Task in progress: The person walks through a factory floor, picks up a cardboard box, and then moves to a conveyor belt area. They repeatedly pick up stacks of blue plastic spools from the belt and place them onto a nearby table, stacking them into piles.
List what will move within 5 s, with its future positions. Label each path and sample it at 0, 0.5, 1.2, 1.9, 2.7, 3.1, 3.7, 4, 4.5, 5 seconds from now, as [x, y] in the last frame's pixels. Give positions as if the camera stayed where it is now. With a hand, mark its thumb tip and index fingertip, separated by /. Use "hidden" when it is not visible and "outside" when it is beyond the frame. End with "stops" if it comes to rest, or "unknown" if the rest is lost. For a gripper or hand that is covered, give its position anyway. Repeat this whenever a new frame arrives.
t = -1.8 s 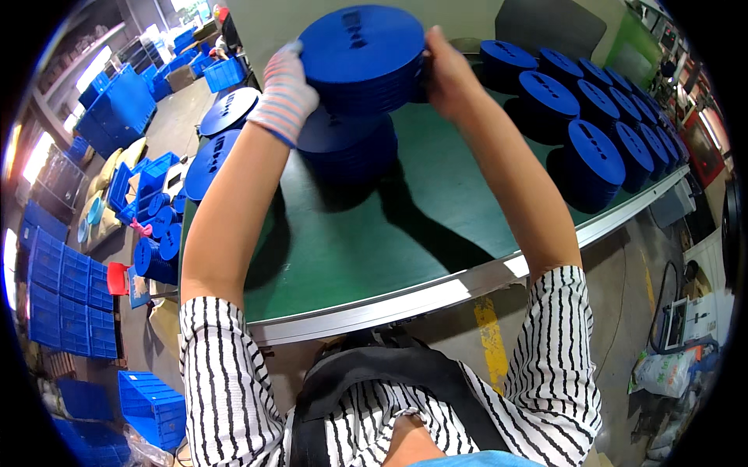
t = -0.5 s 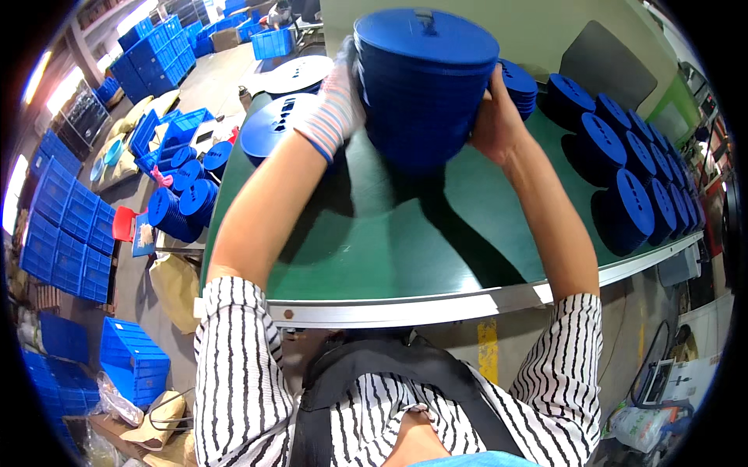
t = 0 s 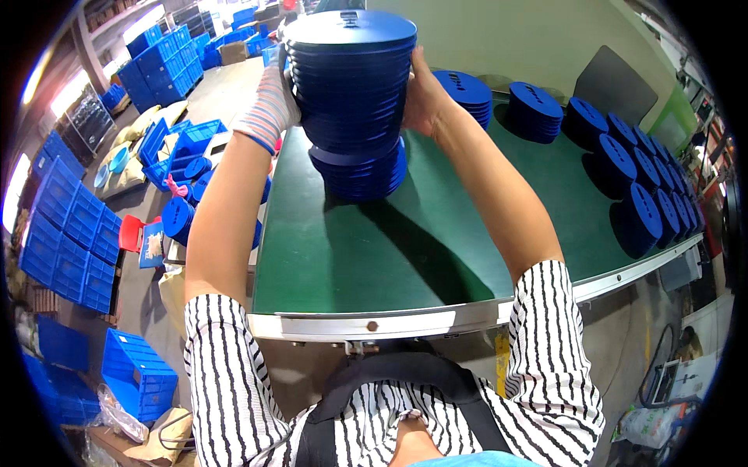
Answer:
stack of blue plastic spools: [349, 84] [359, 112] [364, 111] [270, 114] [116, 239] [152, 259] [174, 256] [176, 255] [157, 240] [157, 240]
left hand: [283, 39]/[310, 64] [292, 94]/[317, 108] [312, 104]/[336, 118] [208, 160]/[234, 130] [99, 264]/[106, 254] [149, 277]/[154, 274] [171, 268]/[177, 266] [171, 263]/[177, 262] [161, 268]/[166, 267] [170, 326]/[176, 332]
right hand: [425, 40]/[372, 62] [422, 72]/[403, 85] [425, 105]/[395, 121] [314, 88]/[286, 116] [131, 227]/[130, 235] [171, 242]/[172, 244] [198, 245]/[198, 245] [200, 248]/[202, 248] [205, 260]/[210, 263] [248, 383]/[249, 386]

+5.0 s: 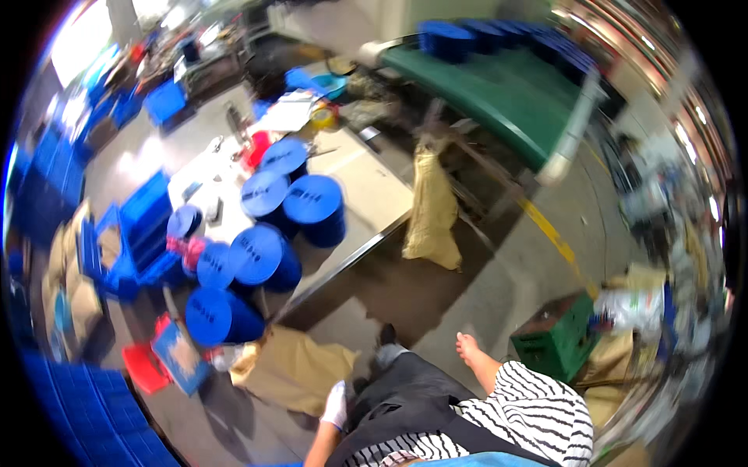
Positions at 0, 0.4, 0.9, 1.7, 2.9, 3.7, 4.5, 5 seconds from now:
stack of blue plastic spools: [518, 43] [518, 43] [518, 43] [518, 43] [479, 37] [473, 18] [476, 31] [470, 10]
stack of blue plastic spools: [490, 43] [490, 43] [490, 43] [490, 43] [490, 43] [490, 43] [503, 42] [503, 27]
left hand: [345, 380]/[351, 381] [364, 332]/[364, 333] [551, 253]/[545, 252] [590, 94]/[573, 91] [459, 27]/[450, 36] [443, 4]/[430, 11] [450, 20]/[444, 24] outside
right hand: [457, 331]/[455, 337] [474, 356]/[473, 356] [540, 311]/[537, 313] [660, 125]/[660, 124] [481, 26]/[471, 33] [486, 5]/[469, 9] [489, 17]/[468, 23] outside/[466, 4]

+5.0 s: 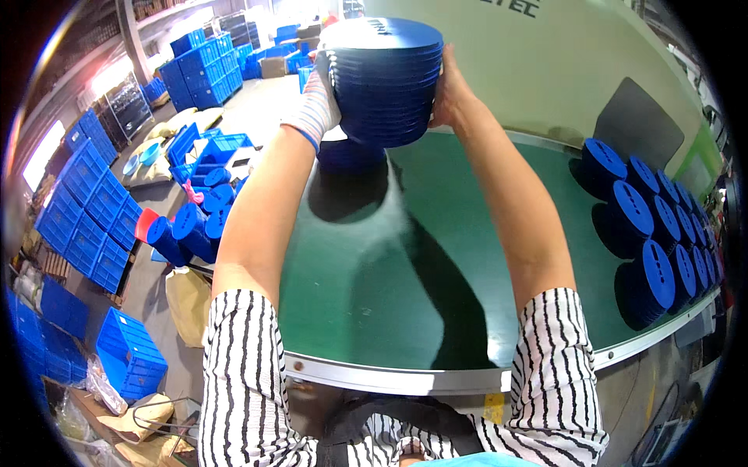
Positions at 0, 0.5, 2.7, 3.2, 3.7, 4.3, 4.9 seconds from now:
stack of blue plastic spools: [383, 82] [361, 99] [170, 218] [202, 304] [163, 276] [158, 191] [214, 118]
stack of blue plastic spools: [385, 119] [351, 120] hidden hidden hidden hidden hidden
stack of blue plastic spools: [349, 158] [349, 158] [188, 289] hidden hidden hidden hidden
left hand: [315, 50]/[348, 61] [301, 68]/[332, 74] [102, 232]/[130, 219] [176, 362]/[166, 331] [160, 330]/[164, 315] [145, 231]/[150, 227] [194, 147]/[200, 140]
right hand: [455, 45]/[406, 71] [417, 57]/[384, 74] [198, 152]/[183, 201] [256, 256]/[230, 280] [207, 236]/[199, 247] [192, 174]/[190, 183] [245, 115]/[248, 121]

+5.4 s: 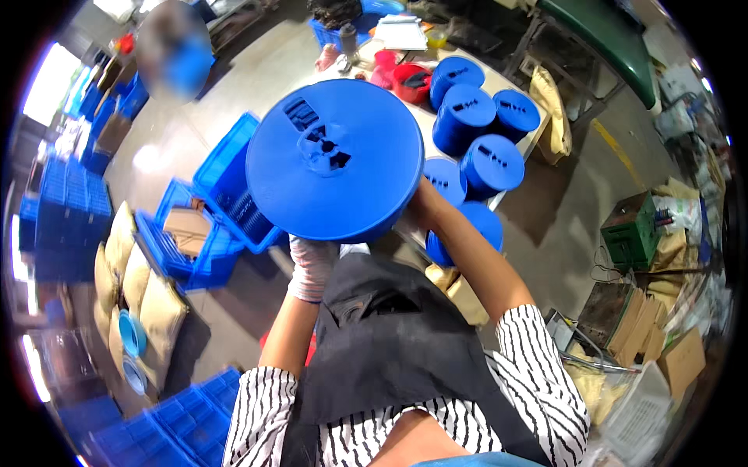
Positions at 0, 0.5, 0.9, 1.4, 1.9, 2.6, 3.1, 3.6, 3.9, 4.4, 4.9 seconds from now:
stack of blue plastic spools: [335, 161] [405, 112] [406, 137] [411, 135] [397, 122] stops
left hand: [296, 217]/[309, 200] [359, 118]/[370, 116] [373, 133]/[380, 136] [370, 137]/[379, 139] [300, 236]/[300, 228] [316, 251]/[315, 243] [308, 246]/[309, 243] [296, 279]/[296, 275] [311, 294]/[316, 286] [303, 291]/[302, 295] [299, 133]/[290, 129]

